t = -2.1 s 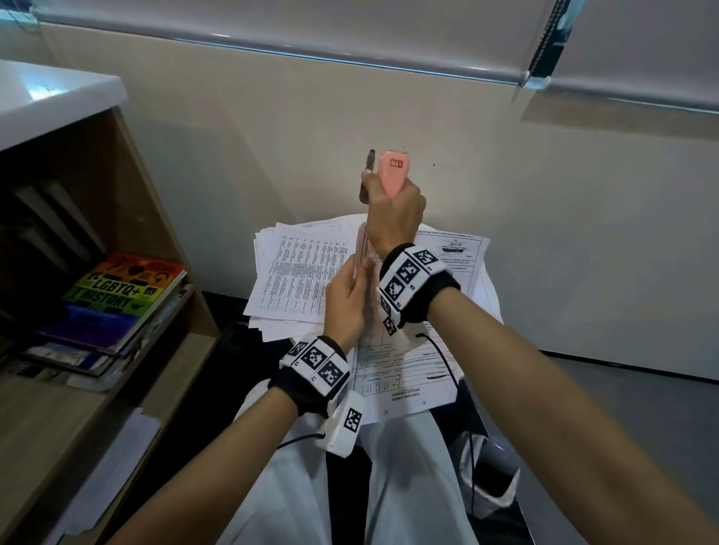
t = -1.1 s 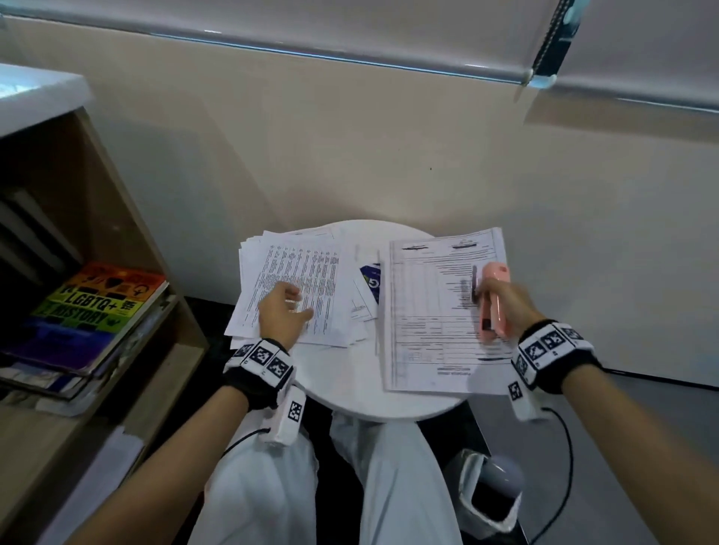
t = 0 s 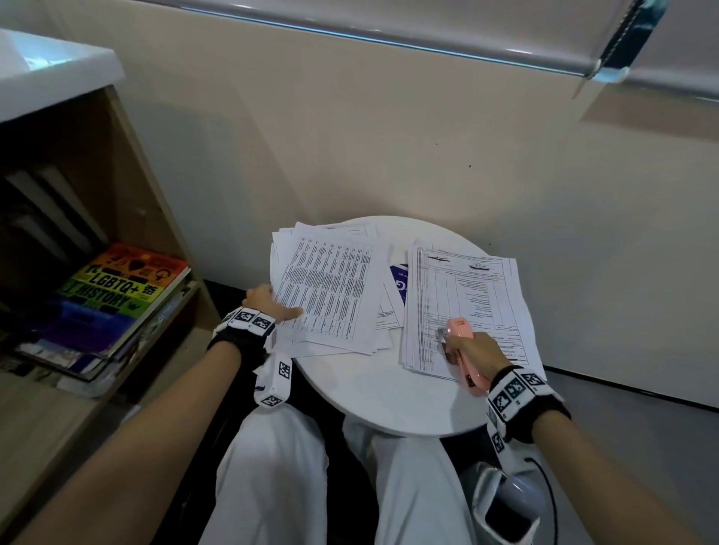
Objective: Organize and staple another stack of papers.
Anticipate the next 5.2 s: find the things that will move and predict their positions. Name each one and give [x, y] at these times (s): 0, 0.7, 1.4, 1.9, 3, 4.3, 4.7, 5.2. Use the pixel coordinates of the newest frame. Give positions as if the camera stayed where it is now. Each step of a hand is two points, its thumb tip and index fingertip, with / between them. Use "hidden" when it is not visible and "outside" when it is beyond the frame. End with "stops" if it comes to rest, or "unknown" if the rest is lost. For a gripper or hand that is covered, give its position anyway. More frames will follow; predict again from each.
pink stapler: [466, 353] [466, 354] [469, 350] [493, 312] [369, 320] [437, 327] [434, 322] [432, 313]
stack of papers with dense text: [327, 289] [337, 284] [341, 327] [398, 406] [389, 404] [401, 404] stops
left hand: [310, 311]/[276, 299] [301, 289]/[293, 285] [281, 346]/[286, 324] [362, 401]/[352, 374] [355, 361]/[354, 314] [425, 378]/[417, 336] stops
right hand: [451, 351]/[455, 352] [450, 345]/[456, 352] [452, 342]/[453, 348] [476, 312]/[499, 296] [365, 335]/[379, 308] [427, 330]/[443, 320] [425, 324]/[443, 314] [423, 314]/[442, 307]

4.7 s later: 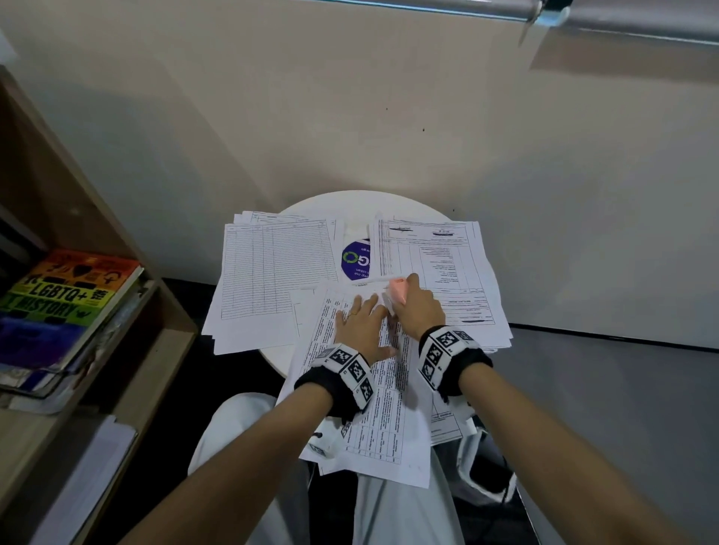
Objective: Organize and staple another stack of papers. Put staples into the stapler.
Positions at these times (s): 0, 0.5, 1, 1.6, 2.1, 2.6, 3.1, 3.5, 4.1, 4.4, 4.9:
pink stapler: [399, 293] [395, 285] [409, 274] [532, 377] outside outside outside [453, 363] [438, 360] [428, 359] [418, 336]
left hand: [393, 349]/[384, 309] [394, 350]/[385, 312] [385, 294]/[391, 291] [486, 339]/[489, 336] [544, 445]/[544, 445] [509, 447]/[513, 449] [575, 410]/[577, 428] [337, 378]/[297, 349] [309, 358]/[314, 356] [310, 358]/[320, 366] [319, 369]/[285, 357]
right hand: [390, 296]/[407, 284] [386, 287]/[406, 278] [404, 286]/[411, 259] [518, 390]/[535, 354] outside outside [643, 539]/outside [431, 383]/[439, 377] [410, 377]/[425, 375] [404, 384]/[416, 373] [414, 361]/[428, 337]

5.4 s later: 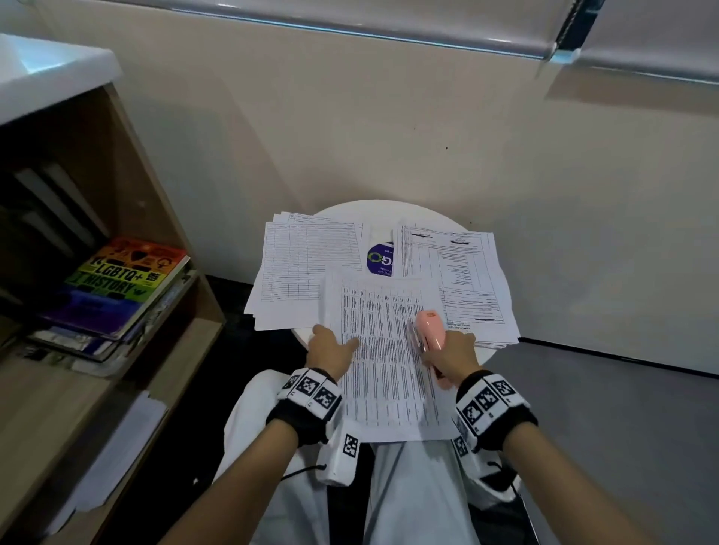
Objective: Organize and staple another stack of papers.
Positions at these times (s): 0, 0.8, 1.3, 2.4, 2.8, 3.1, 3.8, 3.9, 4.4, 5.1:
pink stapler: [433, 339] [464, 275] [474, 271] [483, 273] [492, 142] [382, 154] [393, 147] [438, 154] [493, 305] [469, 271]
stack of papers with dense text: [388, 355] [382, 270] [394, 275] [401, 273] [399, 303] [402, 321] [405, 324] [390, 316] [432, 297] [442, 278]
stack of papers with table grid: [302, 267] [302, 267] [302, 267] [302, 267] [302, 267] [302, 267] [302, 267] [302, 267] [302, 267] [317, 271]
left hand: [358, 337]/[327, 331] [342, 240]/[324, 220] [348, 235]/[333, 215] [347, 236]/[353, 224] [342, 231]/[350, 238] [343, 237]/[351, 247] [352, 268]/[348, 244] [341, 268]/[336, 247] [350, 288]/[337, 272] [301, 288]/[265, 277]
right hand: [421, 359]/[433, 349] [433, 294]/[448, 257] [438, 289]/[444, 270] [438, 281]/[465, 254] [466, 114]/[465, 118] [357, 142]/[356, 159] [360, 132]/[367, 135] [412, 133]/[432, 122] [475, 299]/[476, 302] [451, 268]/[464, 280]

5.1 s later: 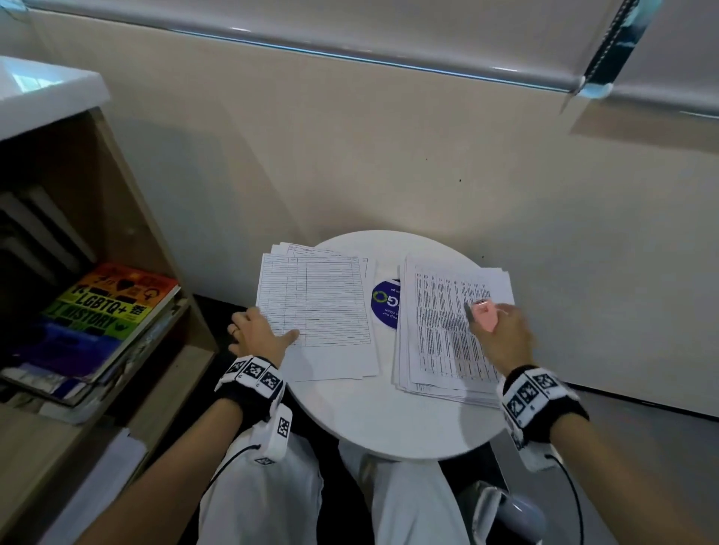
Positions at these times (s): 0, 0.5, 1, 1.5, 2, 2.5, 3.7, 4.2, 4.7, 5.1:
pink stapler: [485, 319] [483, 354] [484, 361] [484, 363] [407, 344] [334, 340] [353, 315] [378, 341] [389, 341] [386, 338]
stack of papers with table grid: [316, 312] [310, 306] [321, 348] [328, 353] [359, 431] [345, 431] [344, 424] [360, 429] [350, 437] [349, 436]
left hand: [297, 332]/[259, 319] [285, 326]/[277, 319] [296, 357]/[283, 342] [286, 377]/[279, 323] [307, 371]/[303, 349] [318, 376]/[304, 333] [324, 370]/[317, 332] [357, 371]/[350, 331] [338, 379]/[351, 337] [337, 383]/[360, 334]
right hand: [465, 316]/[479, 328] [468, 346]/[467, 349] [471, 350]/[470, 351] [468, 353]/[468, 358] [395, 347]/[405, 329] [325, 345]/[342, 330] [345, 318]/[362, 307] [375, 350]/[387, 335] [385, 351]/[396, 335] [383, 345]/[397, 328]

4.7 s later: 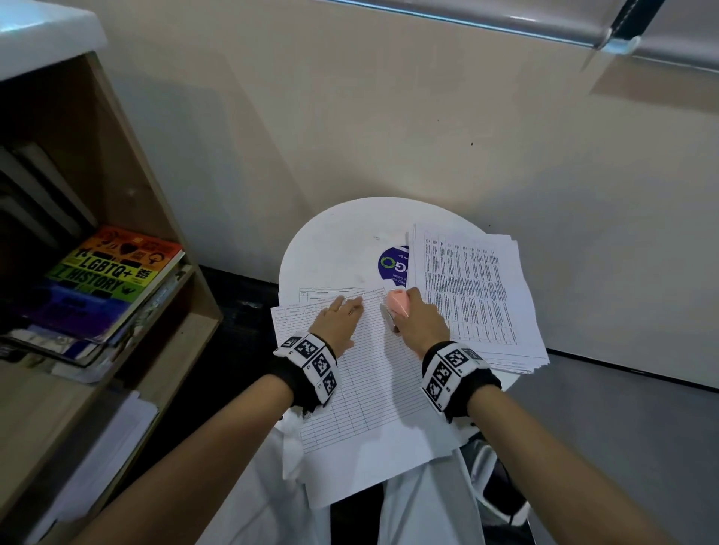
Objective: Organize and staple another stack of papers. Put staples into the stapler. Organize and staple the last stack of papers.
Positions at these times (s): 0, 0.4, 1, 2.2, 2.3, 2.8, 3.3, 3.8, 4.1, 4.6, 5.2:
pink stapler: [398, 305] [395, 302] [391, 297] [430, 276] [446, 286] [565, 395] outside outside [695, 544] [416, 358] [408, 366]
stack of papers with table grid: [362, 393] [361, 393] [360, 393] [358, 360] [358, 360] [358, 360] [358, 360] [358, 360] [358, 360] [353, 363] [354, 357]
left hand: [348, 341]/[360, 300] [346, 344]/[369, 298] [351, 341]/[372, 299] [398, 285]/[403, 282] [422, 289]/[424, 285] [517, 350]/[523, 350] [554, 485]/[553, 485] [543, 472]/[544, 472] [617, 417]/[601, 442] [312, 335]/[266, 323] [306, 322]/[305, 322]
right hand: [394, 314]/[405, 299] [393, 309]/[405, 293] [388, 307]/[401, 289] [427, 286]/[438, 260] [440, 295]/[452, 269] [553, 402]/[573, 373] outside outside [677, 533]/[714, 517] [401, 352]/[405, 367] [393, 356]/[397, 367]

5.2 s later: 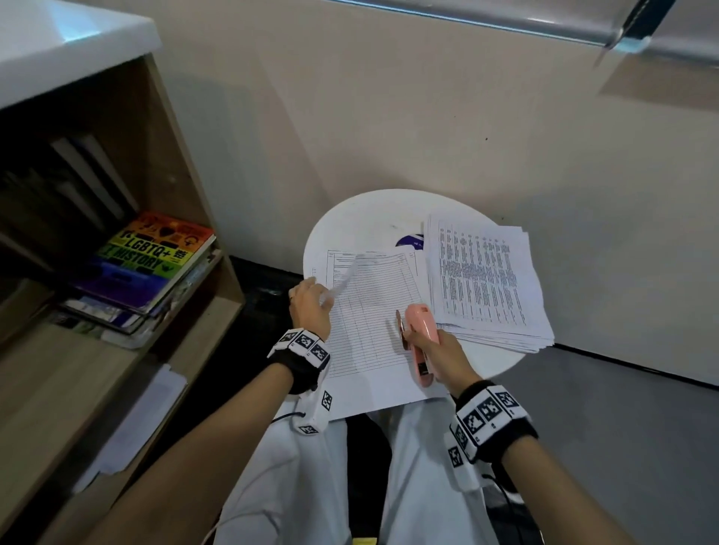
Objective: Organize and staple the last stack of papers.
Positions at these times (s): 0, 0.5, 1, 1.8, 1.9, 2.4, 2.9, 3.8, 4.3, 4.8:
pink stapler: [420, 339] [420, 341] [420, 342] [419, 342] [419, 342] [410, 353] [437, 251] [445, 230] [431, 245] [494, 191]
stack of papers with table grid: [371, 331] [371, 328] [370, 328] [371, 325] [371, 324] [361, 340] [366, 282] [382, 228] [381, 246] [392, 251]
left hand: [328, 299]/[326, 299] [335, 286]/[330, 284] [332, 280]/[329, 283] [339, 273]/[337, 277] [339, 275]/[338, 281] [330, 295]/[324, 284] [338, 242]/[341, 225] [333, 193]/[329, 183] [337, 218]/[333, 205] [337, 201]/[340, 184]
right hand: [407, 329]/[411, 341] [405, 331]/[414, 340] [406, 333]/[415, 339] [406, 333]/[414, 339] [405, 333]/[415, 338] [394, 342]/[401, 347] [420, 251]/[418, 231] [421, 227]/[437, 197] [409, 240]/[421, 215] [465, 171]/[484, 173]

